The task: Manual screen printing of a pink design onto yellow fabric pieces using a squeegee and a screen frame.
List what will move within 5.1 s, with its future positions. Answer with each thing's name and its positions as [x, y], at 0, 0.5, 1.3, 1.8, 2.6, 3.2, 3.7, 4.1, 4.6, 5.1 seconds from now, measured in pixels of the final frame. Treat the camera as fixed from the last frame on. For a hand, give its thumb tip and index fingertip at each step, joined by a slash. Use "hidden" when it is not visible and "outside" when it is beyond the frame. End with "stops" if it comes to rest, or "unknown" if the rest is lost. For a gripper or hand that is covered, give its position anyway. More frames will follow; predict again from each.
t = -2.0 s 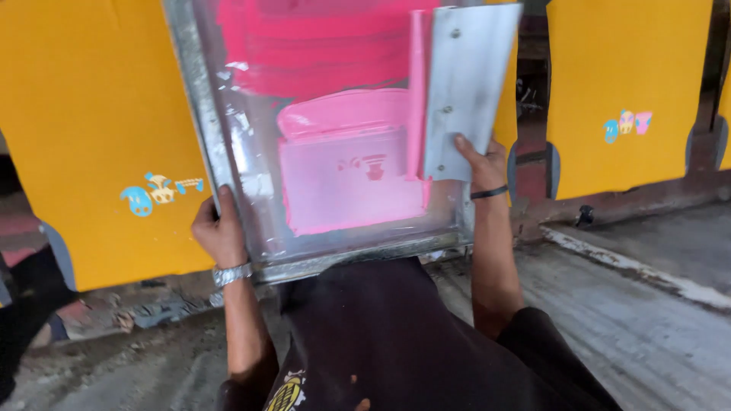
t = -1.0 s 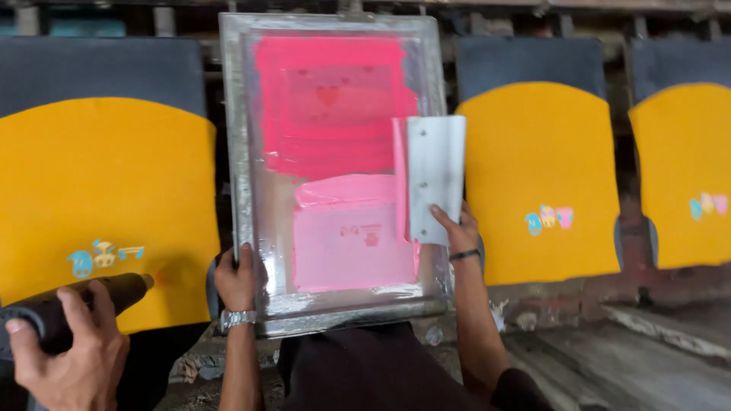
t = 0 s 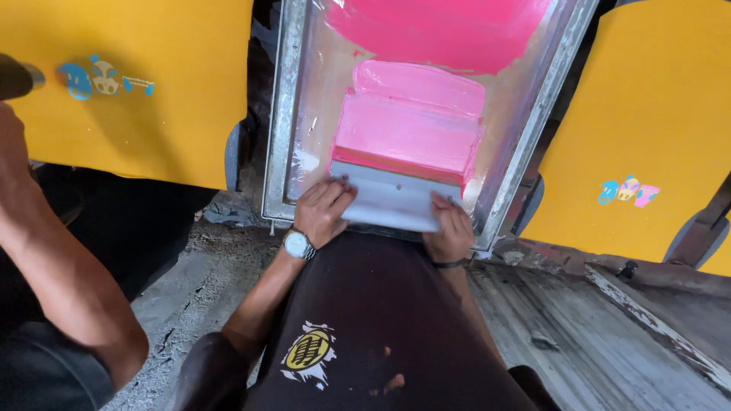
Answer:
metal screen printing frame with pink ink: [420, 71] [420, 71] [420, 71] [420, 71] [420, 71] [420, 71] [395, 69] [336, 25] [352, 21] [363, 27]
aluminium squeegee with pink blade: [394, 192] [414, 150] [414, 168] [393, 200] [395, 191] [443, 127] [514, 111] [465, 76] [451, 66] [473, 79]
left hand: [349, 209]/[354, 196] [361, 150]/[363, 150] [361, 160]/[364, 156] [343, 209]/[346, 205] [347, 198]/[351, 195] [344, 153]/[294, 88] [261, 108]/[256, 120] [195, 86]/[193, 101] [217, 75]/[207, 77] [235, 81]/[224, 77]
right hand: [433, 206]/[429, 211] [455, 165]/[450, 165] [459, 180]/[455, 171] [433, 210]/[429, 220] [436, 200]/[431, 208] [456, 174]/[484, 166] [493, 145]/[498, 153] [451, 135]/[472, 125] [445, 117]/[459, 114] [453, 108]/[480, 105]

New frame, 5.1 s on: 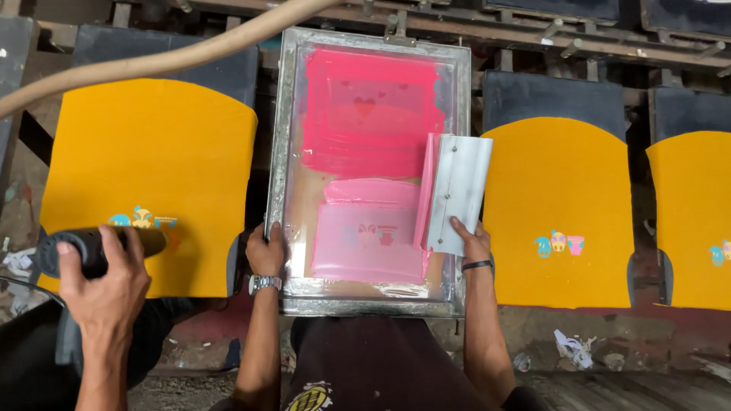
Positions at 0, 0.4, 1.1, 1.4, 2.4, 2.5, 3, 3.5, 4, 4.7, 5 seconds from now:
aluminium squeegee with pink blade: [455, 194] [458, 217] [461, 217] [459, 221] [460, 226] [459, 228] [440, 230] [413, 216] [371, 221] [384, 226] [372, 257]
left hand: [276, 224]/[266, 224] [405, 199]/[395, 158] [465, 170]/[471, 178] [455, 176]/[462, 183] [450, 177]/[455, 190] [450, 178]/[454, 191] [435, 183]/[436, 196] [404, 167]/[404, 174] [329, 227]/[332, 217] [341, 221]/[346, 216] [326, 259]/[333, 251]
right hand: [446, 214]/[465, 212] [457, 260]/[469, 262] [448, 264]/[463, 269] [448, 268]/[462, 276] [450, 273]/[462, 281] [450, 274]/[461, 281] [429, 274]/[442, 276] [413, 263]/[424, 258] [409, 233]/[407, 225] [420, 236]/[419, 230] [406, 275]/[405, 274]

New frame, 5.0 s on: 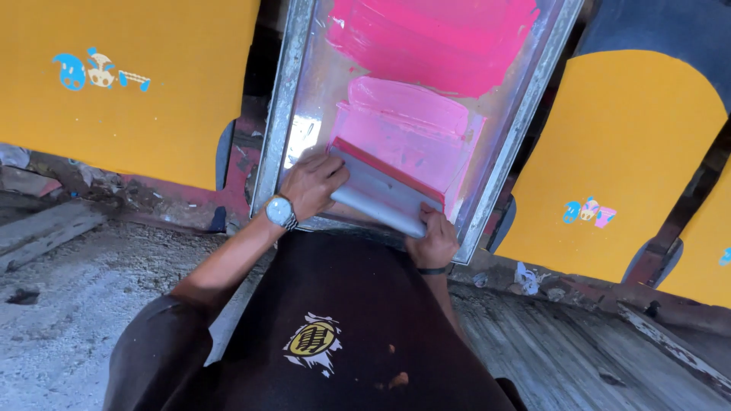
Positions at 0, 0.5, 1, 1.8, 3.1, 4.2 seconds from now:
metal screen printing frame with pink ink: [413, 86] [413, 86] [413, 86] [413, 86] [413, 86] [215, 39]
aluminium squeegee with pink blade: [386, 192] [389, 165] [381, 199] [383, 209] [386, 214] [335, 102]
left hand: [333, 184]/[343, 178] [337, 156]/[343, 156] [331, 189]/[333, 190] [331, 212]/[337, 208] [338, 212]/[340, 193] [75, 89]/[79, 125]
right hand: [418, 218]/[418, 217] [432, 186]/[429, 180] [414, 216]/[421, 209] [424, 220]/[419, 229] [426, 225]/[424, 219] [326, 141]/[377, 127]

